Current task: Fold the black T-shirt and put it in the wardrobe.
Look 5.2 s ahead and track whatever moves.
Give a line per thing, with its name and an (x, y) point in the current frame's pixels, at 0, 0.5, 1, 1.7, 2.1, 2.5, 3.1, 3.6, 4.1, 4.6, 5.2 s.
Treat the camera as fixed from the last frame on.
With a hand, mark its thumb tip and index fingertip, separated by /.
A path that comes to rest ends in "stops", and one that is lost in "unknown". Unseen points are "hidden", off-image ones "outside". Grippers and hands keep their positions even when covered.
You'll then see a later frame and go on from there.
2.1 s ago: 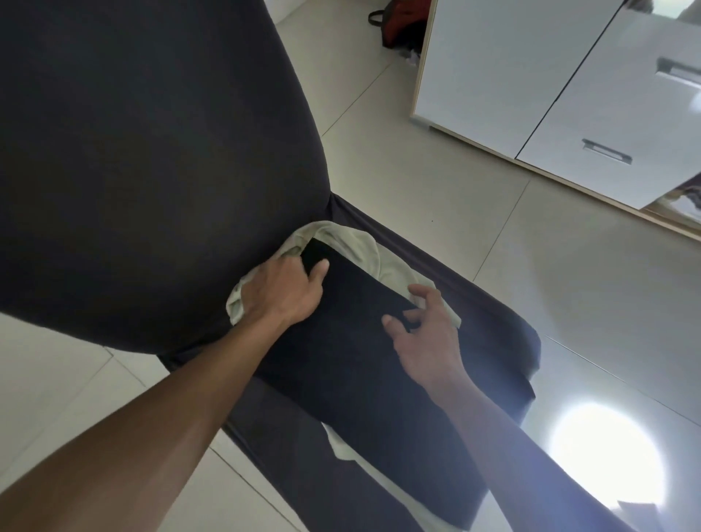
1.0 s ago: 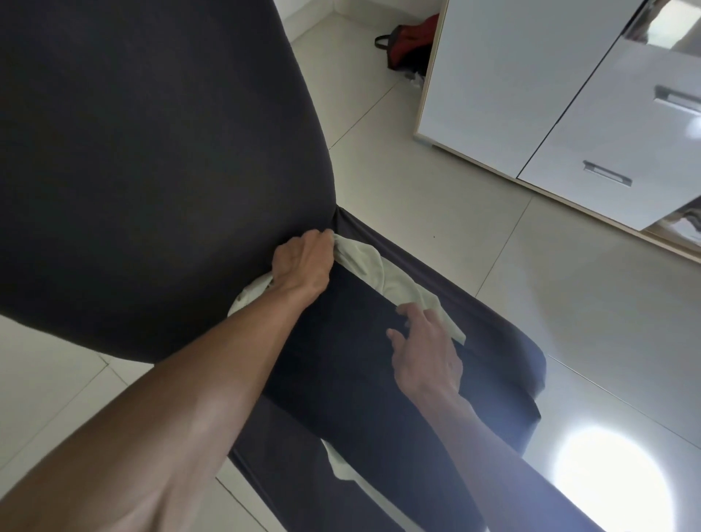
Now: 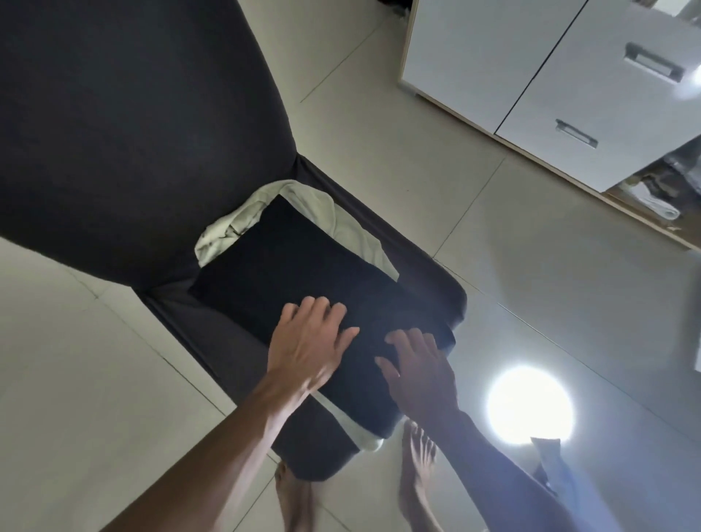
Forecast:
black printed T-shirt: (323, 294) (328, 308) (329, 315) (366, 336) (363, 337) (366, 341) (433, 394) (567, 411) (365, 324) (323, 306) (320, 304)
left hand: (351, 325)/(336, 314) (367, 360)/(353, 375) (417, 396)/(401, 388) (419, 388)/(416, 395) (429, 399)/(415, 412) (405, 404)/(387, 408) (498, 483)/(485, 478) outside (281, 324)/(271, 321) (256, 296)/(239, 310) (211, 280)/(206, 295)
right hand: (379, 356)/(388, 344) (432, 352)/(428, 352) (448, 340)/(437, 323) (444, 333)/(442, 314) (446, 375)/(446, 348) (444, 388)/(432, 365) (533, 447)/(526, 439) (641, 420)/(635, 421) (351, 248)/(351, 246) (293, 237)/(295, 226) (275, 215)/(295, 213)

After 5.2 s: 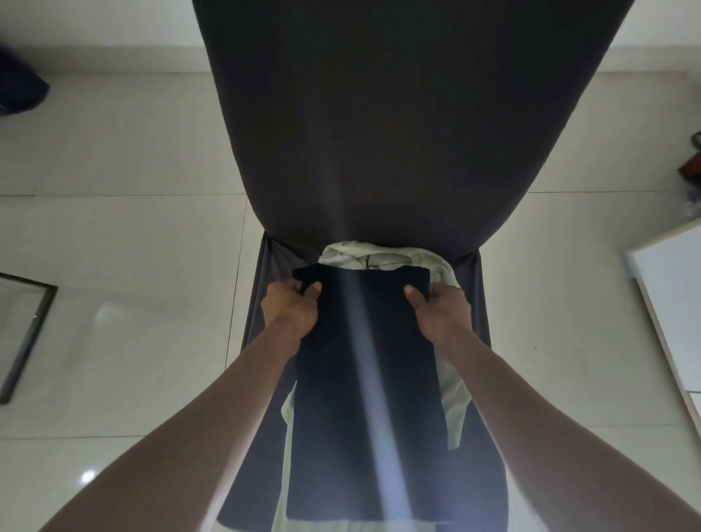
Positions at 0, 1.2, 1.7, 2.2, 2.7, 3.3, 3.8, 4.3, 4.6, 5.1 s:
black printed T-shirt: (367, 389) (370, 413) (392, 410) (362, 389) (299, 425) (364, 361) (367, 411) (371, 415) (373, 417) (372, 406)
left hand: (315, 280)/(301, 283) (301, 496)/outside (370, 476)/(341, 477) (399, 418)/(375, 399) (260, 381)/(263, 375) (218, 311)/(231, 311) (305, 459)/(300, 467) (310, 501)/outside (311, 518)/(288, 530) (313, 384)/(290, 392)
right hand: (410, 283)/(427, 301) (434, 487)/(451, 521) (440, 478)/(453, 500) outside/(385, 504) (358, 446)/(330, 475) (497, 298)/(507, 311) (429, 464)/(436, 454) (441, 509)/outside (440, 526)/outside (437, 389)/(443, 392)

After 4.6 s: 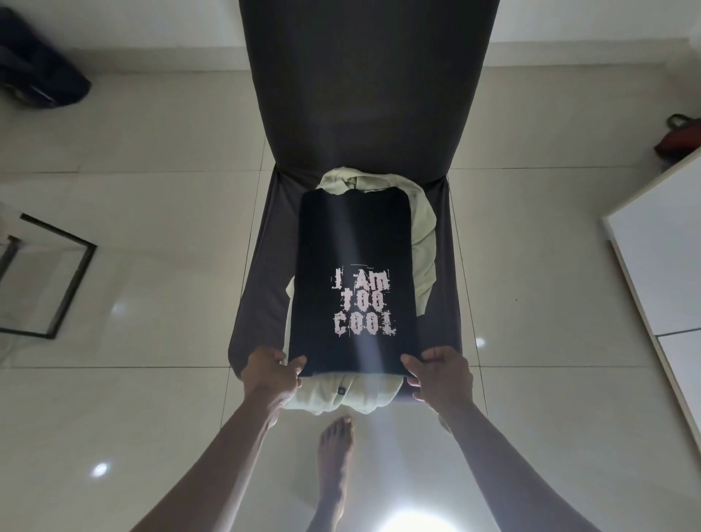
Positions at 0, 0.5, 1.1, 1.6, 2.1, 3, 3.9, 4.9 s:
black printed T-shirt: (355, 281) (354, 272) (353, 263) (356, 256) outside hidden hidden hidden
left hand: (307, 358)/(289, 367) (309, 259)/(292, 271) (325, 231)/(319, 247) (330, 228)/(323, 211) outside unknown
right hand: (404, 356)/(420, 371) (405, 266)/(412, 274) (390, 245)/(393, 267) (386, 239)/(376, 232) outside unknown

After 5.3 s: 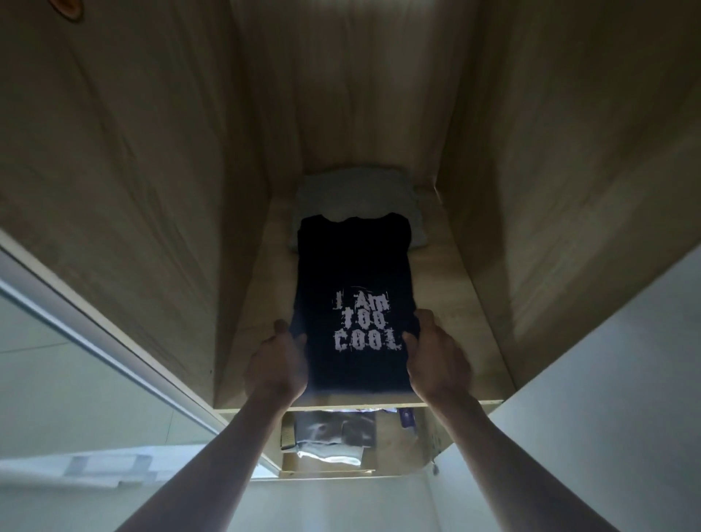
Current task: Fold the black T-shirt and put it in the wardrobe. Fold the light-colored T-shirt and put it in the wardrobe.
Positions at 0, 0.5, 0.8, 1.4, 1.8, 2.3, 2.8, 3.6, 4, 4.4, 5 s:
left hand: (300, 330)/(286, 334) (307, 336)/(293, 324) (285, 347)/(274, 332) unknown
right hand: (408, 330)/(415, 312) (412, 349)/(410, 326) (412, 368)/(414, 333) unknown

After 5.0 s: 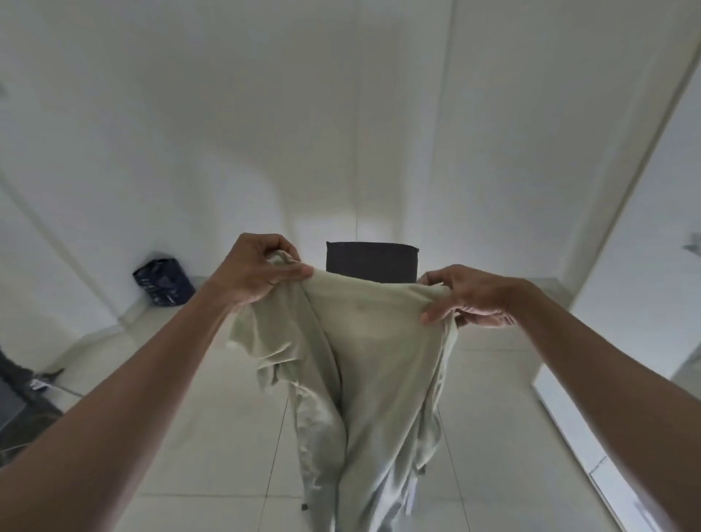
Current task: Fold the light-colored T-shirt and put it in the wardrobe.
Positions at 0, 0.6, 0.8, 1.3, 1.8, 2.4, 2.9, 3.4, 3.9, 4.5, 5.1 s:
pale green T-shirt: (361, 384) (361, 342) (366, 345) (372, 361) (378, 358) (358, 340) (382, 346) (390, 337) (373, 322) (350, 334) (394, 396)
left hand: (314, 272)/(296, 269) (265, 259)/(277, 263) (284, 298)/(292, 295) (303, 265)/(293, 276) (285, 291)/(262, 296) (306, 273)/(297, 282) (305, 276)/(294, 281) (308, 259)/(310, 260) (300, 233)/(282, 246) (245, 230)/(235, 243) (257, 295)/(225, 315)
right hand: (424, 334)/(415, 311) (425, 276)/(444, 261) (417, 251)/(440, 260) (433, 271)/(459, 281) (433, 263)/(439, 264) (428, 233)/(456, 246) (431, 232)/(451, 250) (425, 218)/(434, 222) (463, 221)/(476, 238) (455, 233)/(468, 248) (515, 282)/(530, 298)

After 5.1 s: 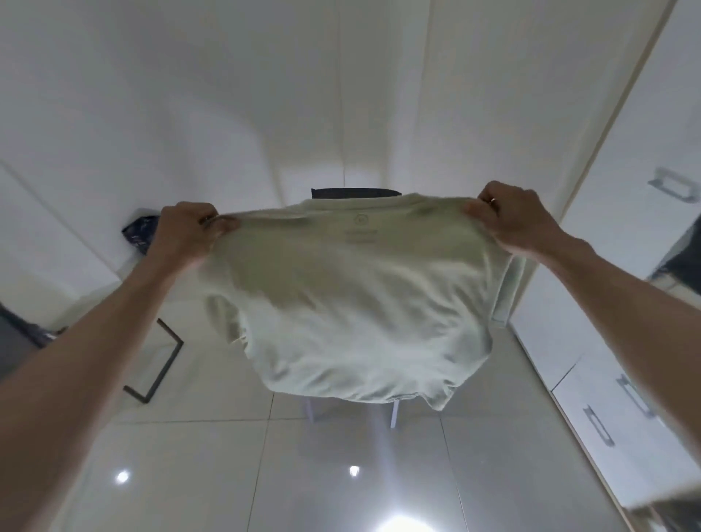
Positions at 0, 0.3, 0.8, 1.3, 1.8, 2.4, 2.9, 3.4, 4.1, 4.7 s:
pale green T-shirt: (361, 298) (372, 331) (347, 358) (347, 341) (353, 352) stops
left hand: (238, 218)/(211, 237) (219, 249)/(215, 257) (256, 286)/(253, 292) (289, 294)/(288, 299) (300, 295)/(300, 299) (315, 326)/(314, 320) (317, 346)/(319, 343) (306, 349)/(316, 342) (280, 363)/(296, 353) (285, 370)/(292, 360)
right hand: (467, 197)/(481, 212) (471, 227)/(485, 236) (407, 276)/(421, 287) (396, 289)/(398, 294) (395, 289)/(397, 294) (376, 321)/(383, 316) (352, 339)/(357, 330) (346, 366)/(351, 354) (286, 376)/(299, 380) (293, 379)/(295, 385)

